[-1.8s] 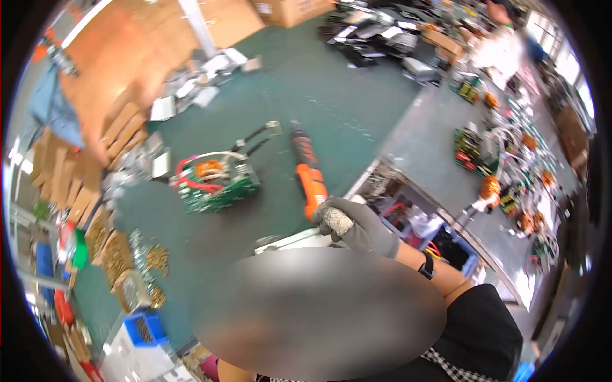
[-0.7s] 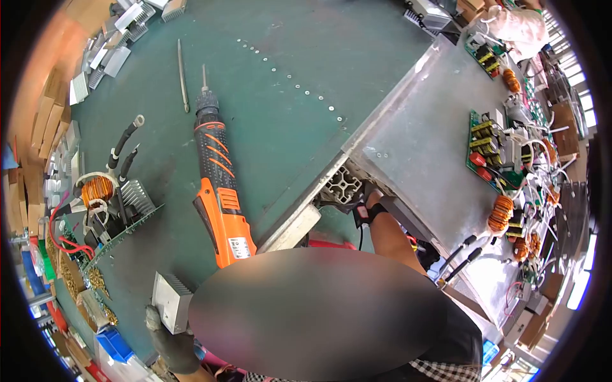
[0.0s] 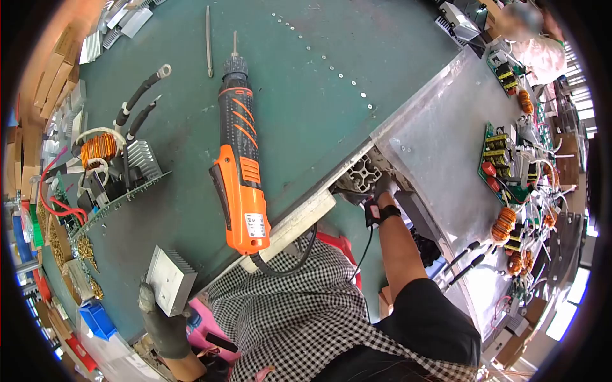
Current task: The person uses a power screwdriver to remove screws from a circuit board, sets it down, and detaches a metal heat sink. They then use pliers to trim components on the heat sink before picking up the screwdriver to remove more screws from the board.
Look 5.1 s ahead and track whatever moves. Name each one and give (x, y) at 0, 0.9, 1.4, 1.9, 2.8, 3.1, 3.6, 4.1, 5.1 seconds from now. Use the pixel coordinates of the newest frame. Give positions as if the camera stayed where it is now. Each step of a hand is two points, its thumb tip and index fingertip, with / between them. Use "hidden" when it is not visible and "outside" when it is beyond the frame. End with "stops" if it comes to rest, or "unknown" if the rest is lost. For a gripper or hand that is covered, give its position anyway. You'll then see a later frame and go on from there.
finned aluminum heat sink: (170, 281) (153, 286) (97, 300) (99, 306) (93, 343) (101, 353) (137, 343) (115, 338) (124, 333)
orange-handled cutting pliers: hidden (237, 360) (177, 348) (157, 307) (159, 316) (165, 327) (177, 333) (153, 329) (165, 312)
left hand: (143, 289)/(156, 273) (137, 315)/(147, 291) (99, 323)/(112, 310) (106, 328)/(97, 292) outside/(74, 314) (110, 381)/(75, 318) (88, 334)/(112, 288) (100, 352)/(86, 301) (110, 342)/(103, 309)
right hand: (376, 179)/(376, 180) (271, 370)/(264, 362) (197, 373)/(195, 363) (194, 325)/(173, 315) (192, 333)/(176, 325) (204, 342)/(183, 335) (213, 345)/(197, 337) (198, 344)/(172, 335) (209, 336)/(185, 313)

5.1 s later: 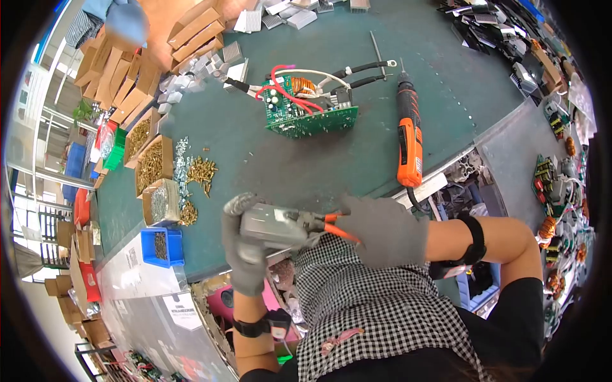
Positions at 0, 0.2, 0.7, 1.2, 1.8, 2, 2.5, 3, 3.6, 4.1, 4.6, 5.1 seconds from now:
finned aluminum heat sink: (273, 226) (264, 245) (275, 218) (275, 224) (265, 207) (235, 217) (260, 213) (271, 226) (273, 207) (258, 237) (266, 197) (266, 206)
orange-handled cutting pliers: (320, 223) (308, 254) (325, 225) (317, 224) (297, 205) (280, 206) (313, 218) (300, 220) (317, 194) (303, 246) (308, 201) (303, 200)
left hand: (254, 227)/(253, 201) (254, 214)/(286, 212) (288, 212)/(255, 206) (302, 227)/(242, 192) (306, 233)/(228, 184) (203, 219)/(229, 179) (256, 224)/(241, 192) (220, 221)/(243, 183) (238, 215)/(243, 192) (269, 237)/(283, 215) (288, 221)/(283, 186) (264, 222)/(282, 202)
right hand: (360, 248)/(341, 226) (351, 258)/(332, 243) (355, 252)/(350, 252) (338, 250)/(332, 243) (328, 236)/(324, 225) (330, 230)/(321, 214) (349, 236)/(334, 218) (345, 240)/(328, 218) (350, 219)/(335, 200) (351, 247)/(335, 233) (350, 233)/(329, 208) (339, 227)/(323, 202)

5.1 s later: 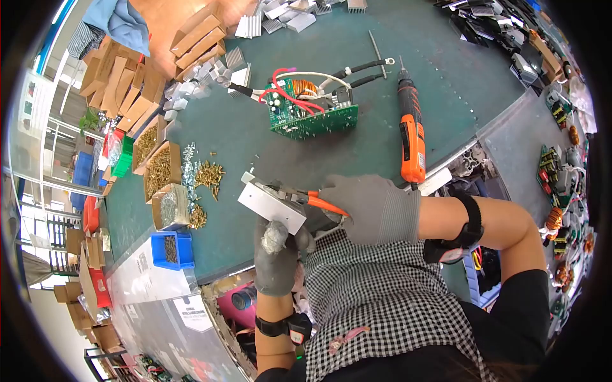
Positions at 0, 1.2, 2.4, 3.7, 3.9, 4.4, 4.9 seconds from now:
finned aluminum heat sink: (272, 205) (252, 245) (270, 190) (280, 192) (273, 191) (280, 211) (268, 248)
orange-handled cutting pliers: (308, 199) (296, 252) (302, 177) (305, 179) (303, 177) (307, 199) (301, 254)
left hand: (270, 220)/(288, 201) (235, 214)/(273, 220) (280, 220)/(275, 197) (254, 207)/(284, 183) (295, 219)/(262, 185) (325, 239)/(249, 214) (276, 225)/(309, 220)
right hand: (344, 224)/(328, 200) (345, 254)/(328, 237) (345, 202)/(332, 181) (350, 202)/(332, 183) (346, 202)/(332, 181) (346, 226)/(332, 203) (351, 254)/(335, 242)

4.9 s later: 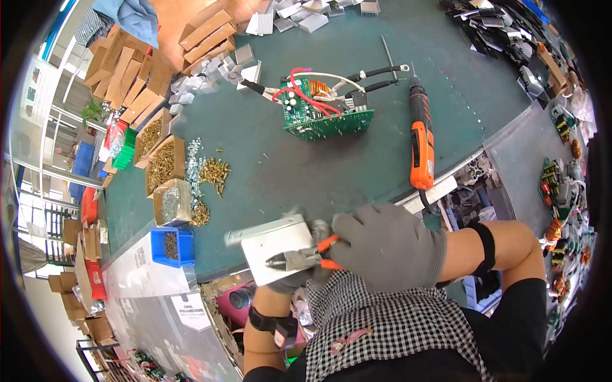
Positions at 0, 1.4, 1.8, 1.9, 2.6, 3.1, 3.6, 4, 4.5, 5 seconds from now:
finned aluminum heat sink: (277, 249) (278, 224) (276, 230) (296, 241) (305, 250) (305, 245) (291, 235) (290, 240) (297, 255) (335, 228)
orange-handled cutting pliers: (312, 257) (333, 227) (326, 240) (325, 244) (358, 225) (354, 233) (350, 245) (350, 247) (347, 265) (361, 216)
left hand: (287, 226)/(320, 222) (231, 201)/(265, 182) (264, 245)/(255, 206) (261, 238)/(289, 216) (274, 229)/(311, 221) (259, 222)/(307, 213) (282, 261)/(268, 208) (277, 235)/(259, 213) (285, 250)/(284, 222) (313, 245)/(288, 197)
right hand: (361, 258)/(346, 246) (374, 249)/(358, 230) (365, 253)/(351, 238) (365, 254)/(352, 241) (405, 250)/(369, 233) (399, 255)/(371, 233) (381, 255)/(375, 239) (378, 254)/(376, 241) (377, 262)/(375, 248) (396, 234)/(383, 220)

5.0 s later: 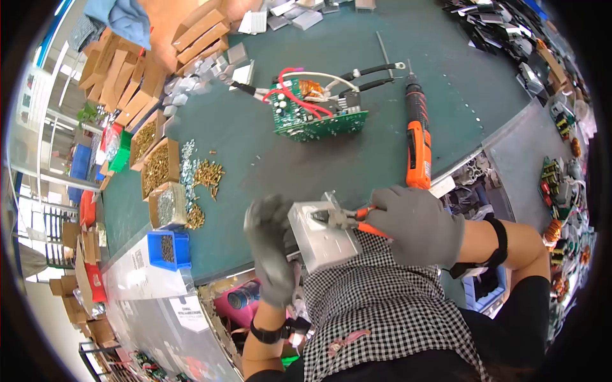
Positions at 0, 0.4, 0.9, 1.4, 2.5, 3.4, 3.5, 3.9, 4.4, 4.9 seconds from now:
finned aluminum heat sink: (323, 234) (288, 249) (300, 220) (314, 248) (296, 241) (290, 262) (291, 254) (287, 239) (315, 261) (299, 257)
orange-handled cutting pliers: (352, 220) (340, 234) (345, 222) (339, 238) (336, 245) (340, 253) (345, 244) (336, 244) (339, 253) (330, 237)
left hand: (300, 254)/(275, 202) (281, 251)/(286, 218) (292, 235)/(263, 194) (282, 210)/(303, 202) (271, 234)/(295, 209) (260, 213)/(317, 219) (248, 212)/(303, 208) (307, 256)/(273, 210) (260, 220)/(315, 209) (267, 265)/(274, 213)
right hand: (389, 238)/(374, 224) (378, 246)/(367, 232) (385, 239)/(370, 224) (375, 246)/(361, 232) (372, 256)/(362, 241) (376, 249)/(372, 239) (378, 249)/(373, 236) (371, 252)/(364, 239) (377, 252)/(371, 242) (370, 246)/(363, 234)

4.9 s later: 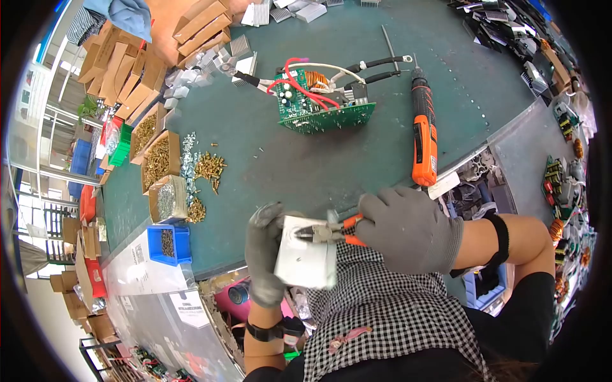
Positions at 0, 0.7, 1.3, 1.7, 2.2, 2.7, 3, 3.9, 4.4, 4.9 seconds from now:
finned aluminum heat sink: (307, 252) (292, 258) (287, 242) (289, 238) (293, 239) (292, 240) (290, 242) (292, 258) (307, 275) (300, 246)
orange-handled cutting pliers: (338, 232) (345, 246) (356, 224) (351, 227) (347, 226) (347, 226) (346, 228) (348, 244) (347, 279) (346, 252)
left hand: (274, 260)/(282, 206) (235, 242)/(300, 222) (221, 226)/(284, 213) (231, 226)/(288, 213) (255, 246)/(279, 214) (263, 257)/(275, 214) (270, 267)/(270, 214) (280, 297)/(261, 222) (296, 235)/(325, 235) (315, 276)/(283, 222)
right hand: (380, 242)/(373, 230) (377, 251)/(376, 238) (397, 239)/(379, 223) (394, 239)/(376, 227) (387, 236)/(374, 225) (386, 237)/(373, 225) (386, 238)/(373, 228) (379, 250)/(374, 240) (378, 269)/(376, 259) (378, 257)/(375, 243)

